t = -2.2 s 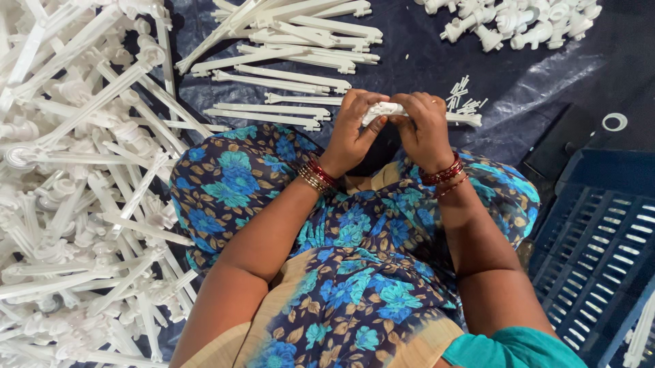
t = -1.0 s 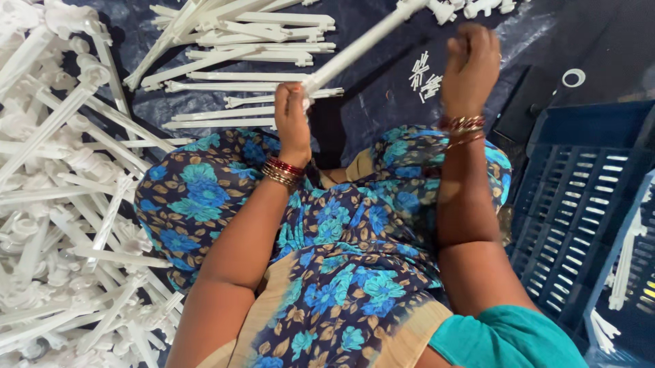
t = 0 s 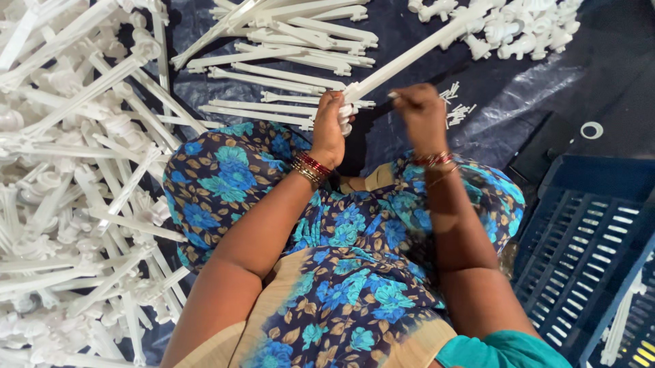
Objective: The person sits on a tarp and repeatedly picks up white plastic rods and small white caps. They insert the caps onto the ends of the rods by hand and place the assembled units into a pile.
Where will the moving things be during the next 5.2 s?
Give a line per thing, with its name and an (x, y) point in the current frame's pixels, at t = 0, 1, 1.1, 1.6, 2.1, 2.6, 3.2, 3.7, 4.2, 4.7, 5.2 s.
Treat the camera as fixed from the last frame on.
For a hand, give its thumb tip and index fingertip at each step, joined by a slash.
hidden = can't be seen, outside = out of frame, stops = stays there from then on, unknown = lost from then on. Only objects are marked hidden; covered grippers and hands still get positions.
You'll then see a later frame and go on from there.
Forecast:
white plastic rod: (411, 55) (419, 75) (420, 73) (423, 70) (403, 83) hidden hidden (413, 85) (392, 65) hidden hidden
white plastic cap: (345, 116) hidden hidden (382, 75) (387, 79) (385, 78) (387, 80) (390, 78) (345, 59) hidden hidden
left hand: (338, 97)/(344, 95) (371, 106)/(374, 101) (375, 99)/(374, 88) (379, 73)/(379, 68) (390, 72)/(391, 75) (401, 80)/(393, 72) (404, 82)/(395, 72) (408, 82)/(400, 72) (351, 63)/(335, 49) (334, 89)/(319, 83) (331, 86)/(319, 81)
right hand: (400, 101)/(399, 94) (383, 99)/(375, 101) (386, 100)/(376, 97) (381, 86)/(394, 82) (383, 98)/(397, 77) (391, 86)/(402, 77) (396, 82)/(402, 79) (388, 87)/(398, 78) (415, 79)/(429, 69) (332, 43)/(328, 28) (372, 43)/(364, 32)

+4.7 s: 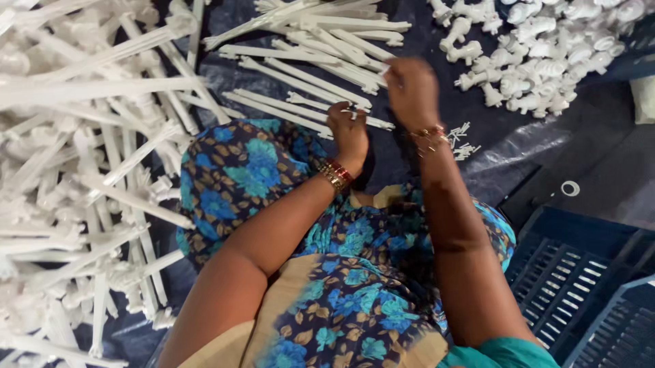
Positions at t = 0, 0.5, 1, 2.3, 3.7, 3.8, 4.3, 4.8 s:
white plastic rod: hidden (357, 80) (430, 59) (451, 166) (456, 155) stops
left hand: (364, 115)/(352, 107) (368, 114)/(357, 106) (381, 115)/(367, 105) (409, 144)/(406, 130) stops
right hand: (385, 76)/(385, 62) (408, 83)/(404, 71) (438, 108)/(439, 102) (421, 146)/(426, 135) (418, 142)/(417, 129) stops

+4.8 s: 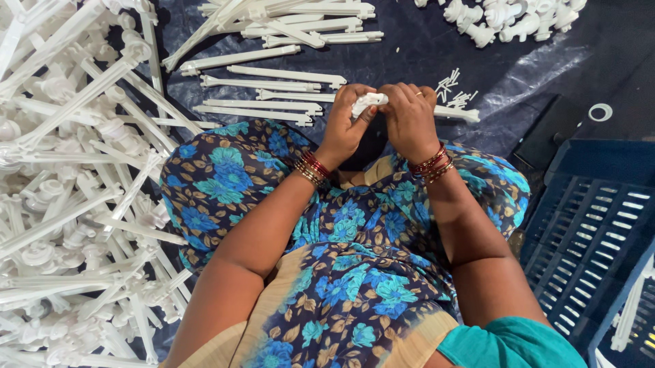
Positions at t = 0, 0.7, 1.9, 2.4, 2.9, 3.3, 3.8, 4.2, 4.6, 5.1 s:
white plastic rod: (430, 109) (439, 104) (438, 100) (442, 101) (393, 56) (406, 54) (420, 49) (412, 55) (415, 59) (410, 55)
white plastic cap: (361, 104) (363, 106) (364, 107) (366, 108) (338, 98) (342, 101) (341, 107) stops
left hand: (375, 106)/(372, 92) (375, 108)/(373, 95) (374, 110)/(372, 94) (375, 112)/(372, 96) (336, 85)/(339, 91) (335, 83)/(340, 86) (334, 84)/(339, 84) (335, 88)/(339, 87) (337, 89)/(342, 91) (336, 88)/(341, 93)
right hand: (386, 105)/(380, 92) (383, 102)/(381, 95) (385, 104)/(380, 96) (386, 106)/(383, 97) (481, 63)/(485, 61) (444, 78)/(445, 79) (440, 76)/(443, 76) (369, 96)/(371, 90) (353, 99)/(359, 95) (349, 101)/(353, 98)

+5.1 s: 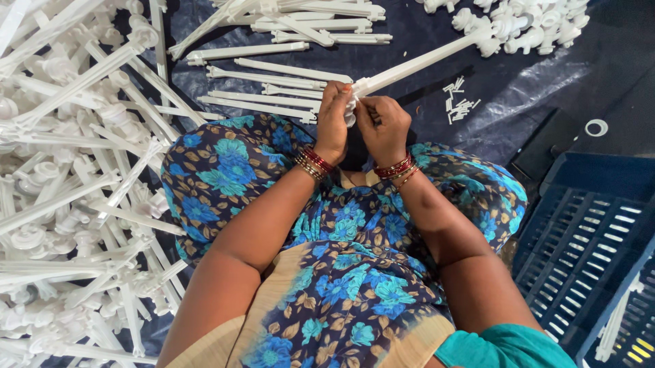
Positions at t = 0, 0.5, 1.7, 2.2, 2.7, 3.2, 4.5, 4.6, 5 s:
white plastic rod: (422, 61) (424, 81) (417, 124) (417, 131) (384, 96) hidden hidden hidden hidden
white plastic cap: (350, 109) (351, 101) (358, 102) (356, 108) (332, 94) hidden hidden hidden hidden
white plastic rod: (342, 38) (342, 38) (342, 38) (342, 38) (342, 38) (337, 42) (456, 24) (463, 24) (467, 35)
left hand: (345, 89)/(350, 94) (340, 94)/(355, 93) (360, 92)/(361, 95) (375, 104)/(360, 103) (349, 83)/(336, 82) (330, 91)/(324, 88) (366, 104)/(358, 80) (367, 101)/(361, 83) (375, 109)/(371, 98)
right hand: (358, 104)/(363, 101) (359, 103)/(362, 106) (355, 121)/(366, 95) (372, 113)/(371, 103) (385, 102)/(391, 87) (359, 51)/(357, 36) (431, 83)/(452, 62) (444, 79)/(467, 58) (430, 104)/(457, 72)

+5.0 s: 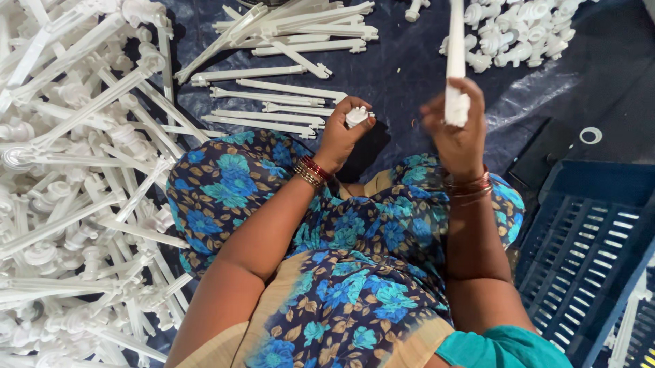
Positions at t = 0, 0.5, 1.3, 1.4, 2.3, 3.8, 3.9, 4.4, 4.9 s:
white plastic rod: (456, 51) (427, 117) (433, 124) (432, 124) (405, 75) (420, 75) stops
white plastic cap: (357, 118) (361, 121) (363, 118) (363, 118) (342, 121) (348, 124) (348, 123) (350, 116) (350, 112)
left hand: (374, 120)/(369, 110) (383, 126)/(376, 110) (374, 121)/(370, 108) (373, 121)/(369, 108) (336, 102)/(341, 101) (340, 104)/(350, 107) (341, 105)/(350, 107) (336, 107)/(353, 106) (347, 115)/(357, 100)
right hand: (424, 113)/(448, 83) (396, 120)/(396, 93) (386, 119)/(380, 107) (386, 121)/(379, 110) (450, 109)/(455, 110) (353, 117)/(358, 116) (353, 117)/(358, 115) (355, 117)/(357, 117) (366, 115)/(366, 117)

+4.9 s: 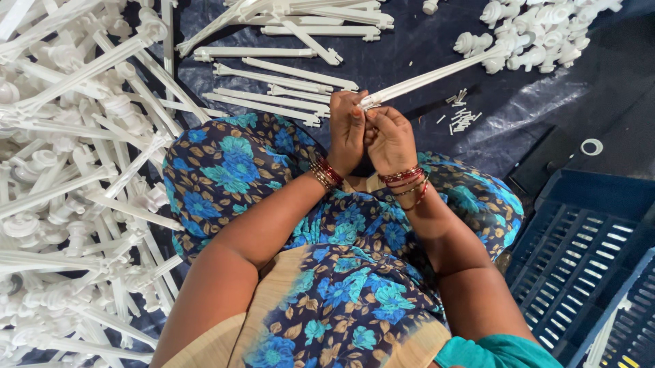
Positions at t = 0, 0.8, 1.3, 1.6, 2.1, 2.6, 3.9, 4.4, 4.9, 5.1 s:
white plastic rod: (435, 75) (386, 115) hidden hidden hidden hidden hidden hidden hidden hidden
white plastic cap: (362, 107) (376, 104) (383, 103) (388, 100) (387, 104) (388, 105) hidden hidden hidden hidden
white plastic rod: hidden hidden hidden hidden hidden hidden (342, 8) (348, 30) (382, 99) (357, 117)
white plastic cap: hidden hidden hidden hidden hidden hidden outside (388, 23) (419, 83) (393, 90)
left hand: (359, 110)/(369, 96) (373, 103)/(372, 99) (399, 107)/(386, 86) (398, 106)/(386, 83) (404, 117)/(386, 95) (405, 111)/(389, 90) (357, 94)/(342, 87) (356, 91)/(348, 90) (370, 97)/(370, 76) (383, 121)/(380, 71)
right hand: (376, 112)/(375, 114) (369, 123)/(381, 105) (385, 106)/(392, 108) (392, 100)/(396, 107) (388, 109)/(397, 107) (396, 104)/(403, 108) (410, 11)/outside (377, 50)/(388, 37) (427, 112)/(431, 104) (425, 107)/(413, 101)

